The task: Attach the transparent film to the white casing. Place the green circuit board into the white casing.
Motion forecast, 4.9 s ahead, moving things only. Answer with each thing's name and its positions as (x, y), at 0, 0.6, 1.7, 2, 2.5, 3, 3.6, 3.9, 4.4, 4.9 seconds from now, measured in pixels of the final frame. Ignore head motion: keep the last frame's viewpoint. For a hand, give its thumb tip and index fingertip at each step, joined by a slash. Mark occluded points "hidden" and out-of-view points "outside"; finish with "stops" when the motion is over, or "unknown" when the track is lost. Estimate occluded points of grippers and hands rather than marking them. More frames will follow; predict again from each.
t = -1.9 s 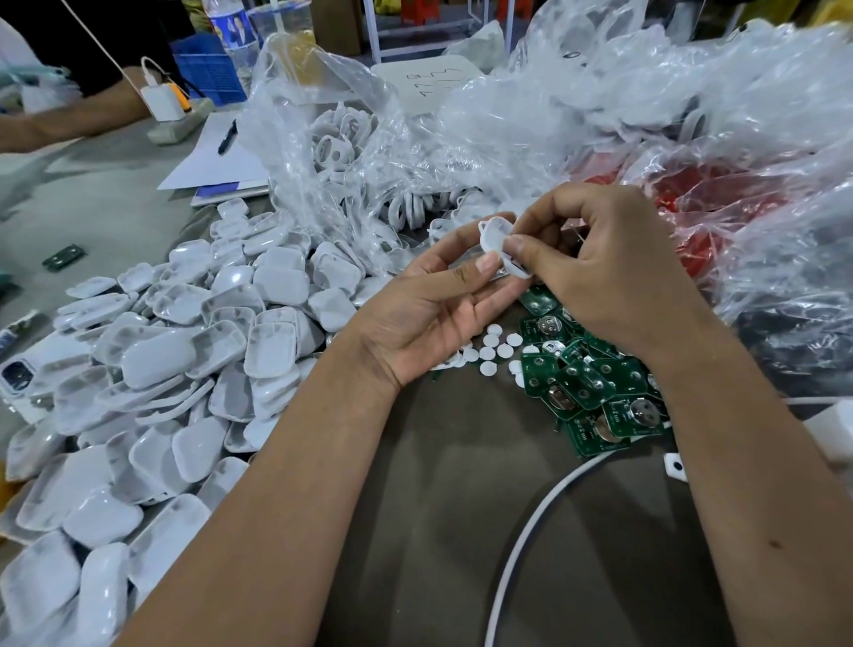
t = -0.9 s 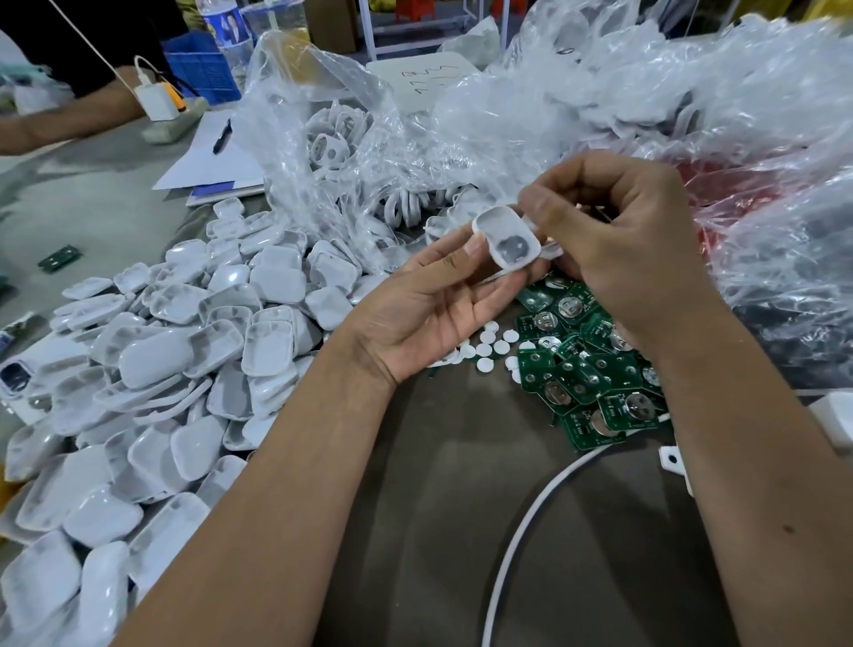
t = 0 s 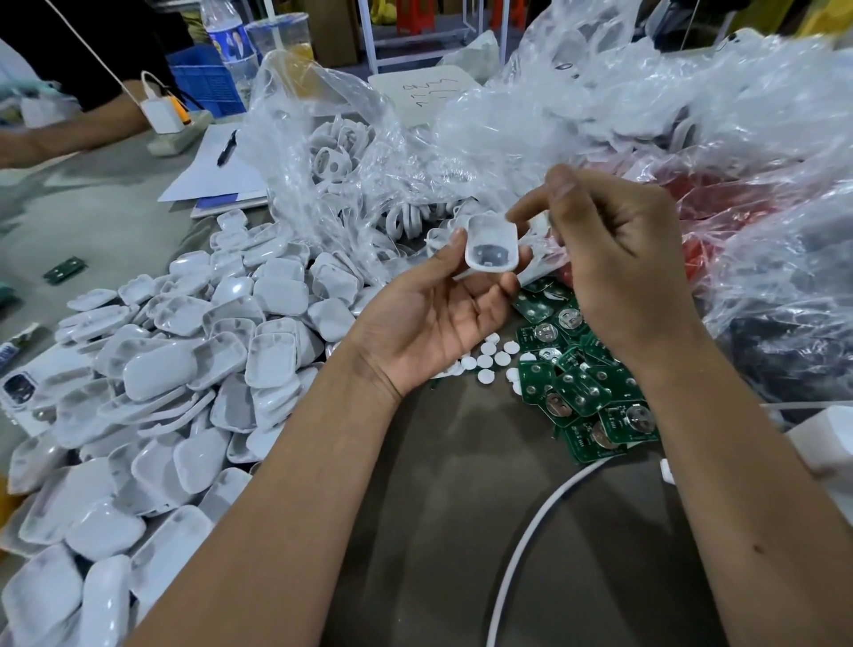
white casing with loop: (490, 243) (459, 221) (467, 236) (470, 236) (482, 242) (513, 255) (511, 256) (508, 254) (503, 254) (501, 255)
green circuit board: hidden (567, 270) (528, 211) (527, 220) (535, 204) (521, 232) (516, 241) (513, 245) (507, 249) (507, 254)
left hand: (471, 236)/(512, 239) (441, 221)/(489, 213) (477, 265)/(467, 223) (485, 272)/(466, 224) (498, 279)/(473, 233) (531, 280)/(490, 245) (527, 283)/(491, 249) (531, 281)/(490, 249) (527, 280)/(491, 249) (515, 285)/(497, 239)
right hand: (556, 166)/(515, 215) (557, 241)/(530, 238) (541, 197)/(561, 181) (540, 205)/(546, 195) (538, 209)/(544, 185) (529, 212)/(539, 211) (527, 219)/(535, 216) (522, 214)/(528, 219) (509, 228)/(526, 226) (506, 239)/(512, 233)

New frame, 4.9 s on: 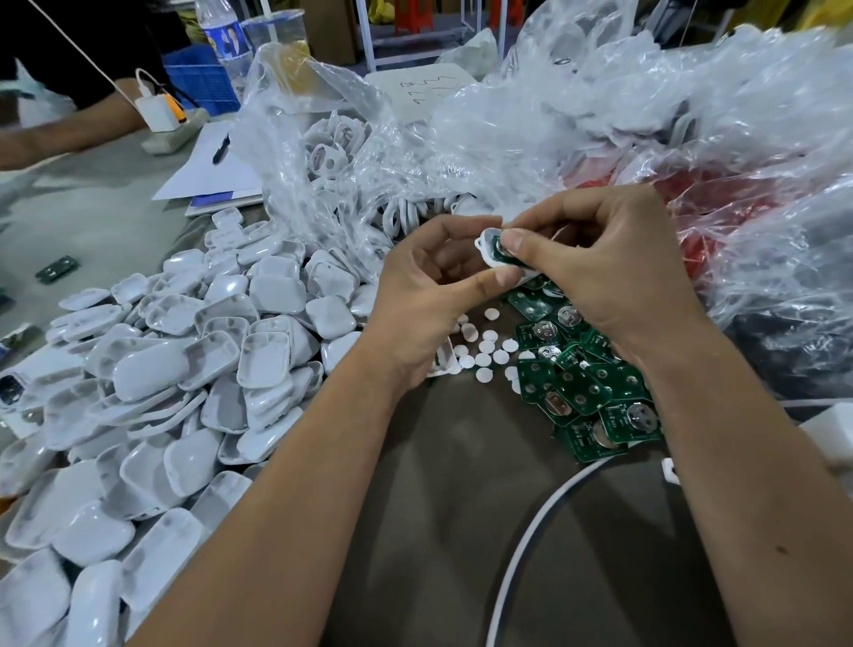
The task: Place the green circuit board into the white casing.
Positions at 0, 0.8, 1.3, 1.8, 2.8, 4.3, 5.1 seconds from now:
left hand: (514, 281)/(495, 235) (499, 283)/(498, 240) (497, 288)/(500, 241) (496, 290)/(504, 239) (469, 243)/(510, 236) stops
right hand: (504, 234)/(510, 229) (500, 255)/(504, 245) (500, 262)/(506, 247) (498, 267)/(505, 252) (493, 244)/(506, 223) stops

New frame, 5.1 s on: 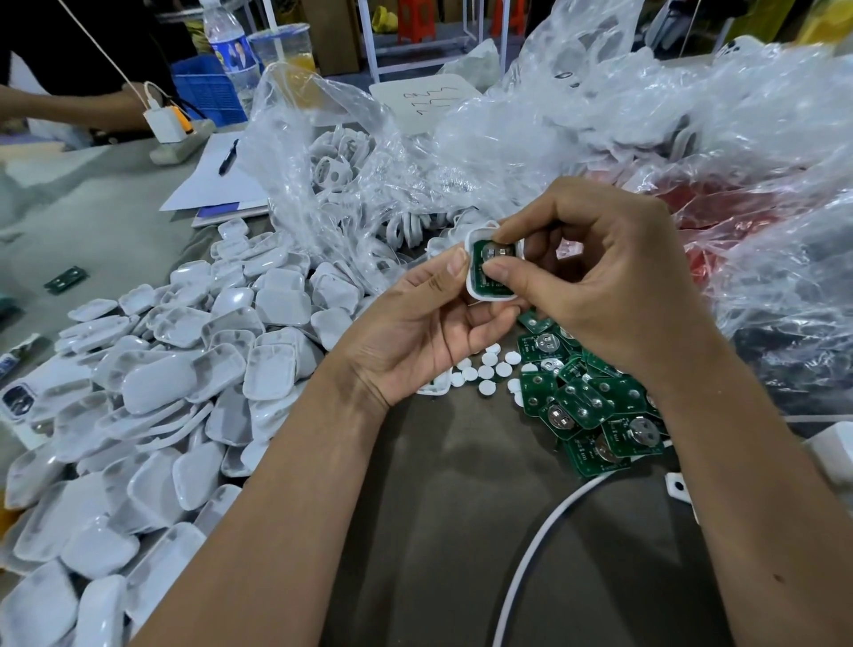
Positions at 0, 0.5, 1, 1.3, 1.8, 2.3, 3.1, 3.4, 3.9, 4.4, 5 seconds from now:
left hand: (468, 263)/(506, 251) (486, 267)/(512, 243) (483, 263)/(509, 240) (483, 263)/(509, 239) (473, 263)/(509, 241) (488, 256)/(517, 243) (487, 250)/(514, 243) (487, 254)/(516, 244) (485, 253)/(519, 246) (482, 248)/(520, 239) (484, 245)/(524, 227)
right hand: (491, 263)/(507, 244) (492, 264)/(509, 238) (494, 262)/(504, 239) (493, 266)/(504, 244) (501, 257)/(505, 249) (496, 263)/(503, 244) (496, 261)/(503, 244) (496, 262)/(503, 249) (496, 256)/(526, 229) (492, 252)/(509, 231) (492, 246)/(541, 224)

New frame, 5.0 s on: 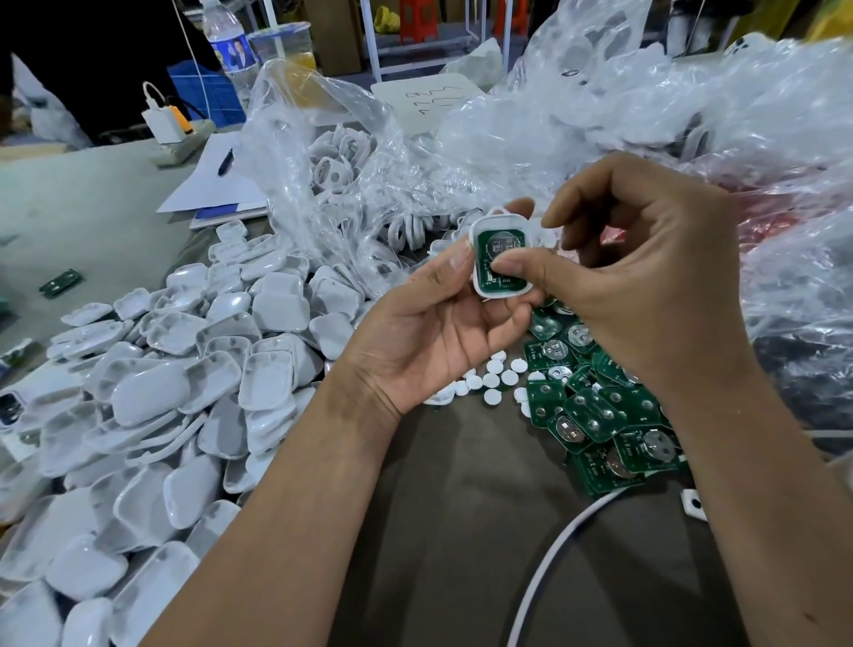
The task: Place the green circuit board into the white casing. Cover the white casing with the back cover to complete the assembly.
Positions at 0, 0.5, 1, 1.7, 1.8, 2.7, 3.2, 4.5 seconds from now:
white casing with loop: (501, 256) (501, 261) (500, 264) (497, 265) (496, 265) (489, 259) (483, 245) (395, 206)
green circuit board: (501, 259) (502, 265) (501, 267) (499, 269) (498, 269) (488, 262) (483, 245) (395, 205)
white back cover: (441, 396) (441, 396) (441, 396) (441, 396) (441, 396) (441, 396) (441, 396) (447, 354)
left hand: (491, 250)/(533, 231) (481, 257)/(519, 251) (486, 256)/(518, 253) (494, 258)/(522, 256) (487, 257)/(518, 257) (467, 249)/(509, 255) (456, 237)/(495, 230) (375, 209)/(407, 195)
right hand: (500, 251)/(551, 227) (500, 260)/(517, 240) (501, 261)/(517, 248) (500, 261)/(516, 248) (496, 261)/(513, 246) (523, 219)/(499, 249) (536, 204)/(511, 214) (448, 321)/(477, 317)

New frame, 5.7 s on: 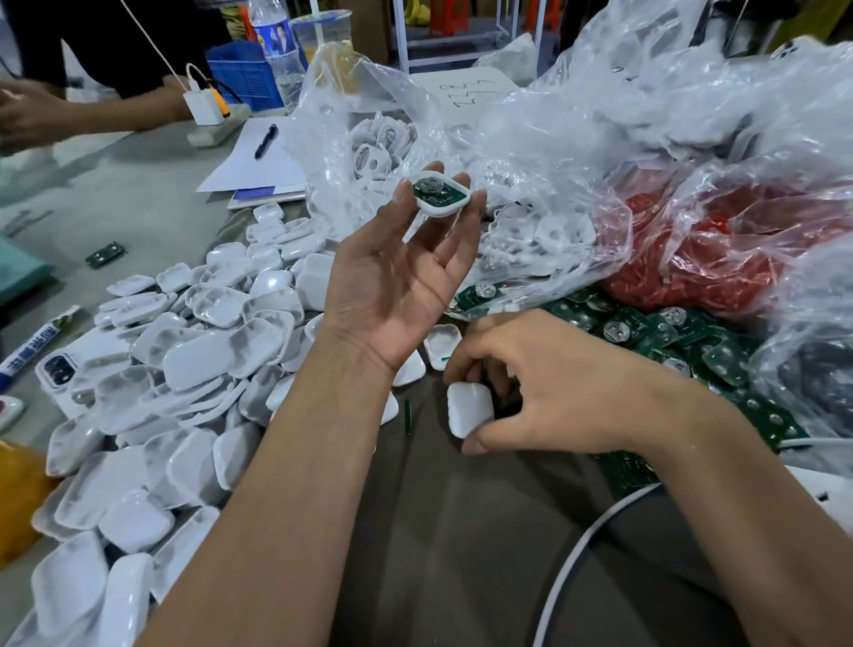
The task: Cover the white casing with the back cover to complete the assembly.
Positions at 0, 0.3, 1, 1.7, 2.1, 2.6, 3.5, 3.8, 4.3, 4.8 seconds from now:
white casing with loop: (437, 193) (432, 192) (491, 219) (528, 238) (544, 241) (547, 241) (545, 251) stops
green circuit board: (437, 192) (432, 191) (495, 220) (530, 238) (548, 240) (549, 241) (543, 247) hidden hidden hidden
white back cover: (469, 408) (505, 278) (567, 213) (656, 187) (638, 192) (599, 204) (573, 225) (566, 231) (567, 235) (558, 241)
left hand: (421, 191)/(448, 180) (419, 189)/(444, 181) (501, 231)/(490, 195) (532, 269)/(520, 213) (544, 267)/(540, 219) (563, 273)/(535, 225) (577, 276)/(532, 237) (578, 273)/(535, 237) (573, 278)/(532, 242) (571, 284)/(533, 245)
right hand: (456, 449)/(447, 389) (496, 314)/(495, 251) (583, 223)/(565, 191) (660, 169)/(643, 152) (635, 192)/(630, 160) (612, 203)/(594, 184) (584, 211)/(586, 199) (575, 214)/(581, 207) (565, 226)/(580, 205) (560, 240)/(572, 222)

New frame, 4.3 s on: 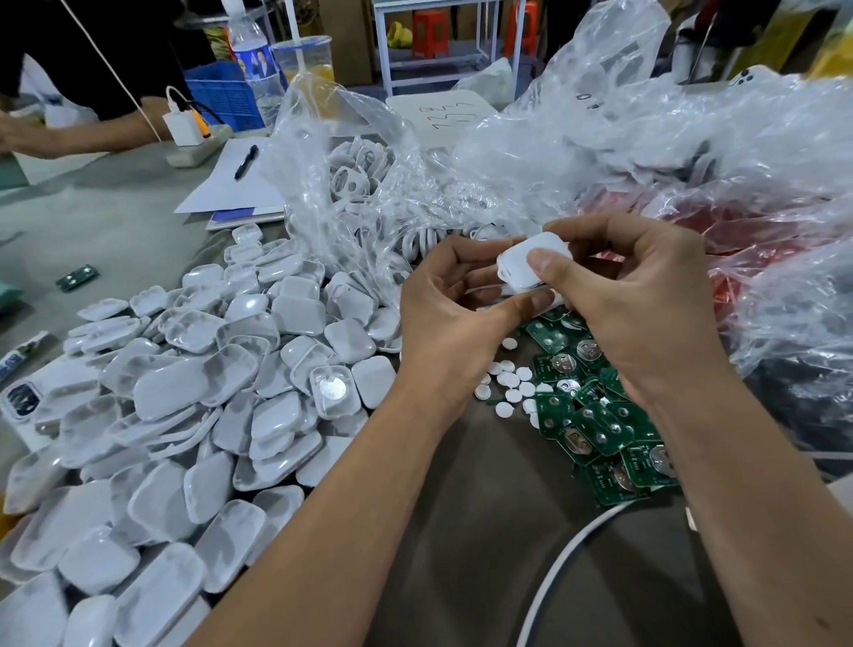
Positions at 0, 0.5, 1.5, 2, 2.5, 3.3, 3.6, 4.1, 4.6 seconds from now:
white back cover: (532, 261) (523, 267) (530, 271) (534, 272) (532, 276) (519, 265) (511, 275) stops
left hand: (544, 299)/(504, 265) (542, 305)/(505, 267) (509, 269)/(505, 278) (514, 276)/(509, 275) (512, 275)/(509, 276) (514, 277)/(505, 261) (520, 295)/(511, 258) (511, 284)/(510, 264) (513, 294)/(510, 268)
right hand: (533, 250)/(548, 229) (529, 263)/(541, 245) (519, 271)/(535, 234) (521, 277)/(541, 249) (530, 260)/(539, 254) (529, 268)/(527, 239) (531, 269)/(523, 242) (526, 270)/(516, 245) (524, 281)/(521, 265)

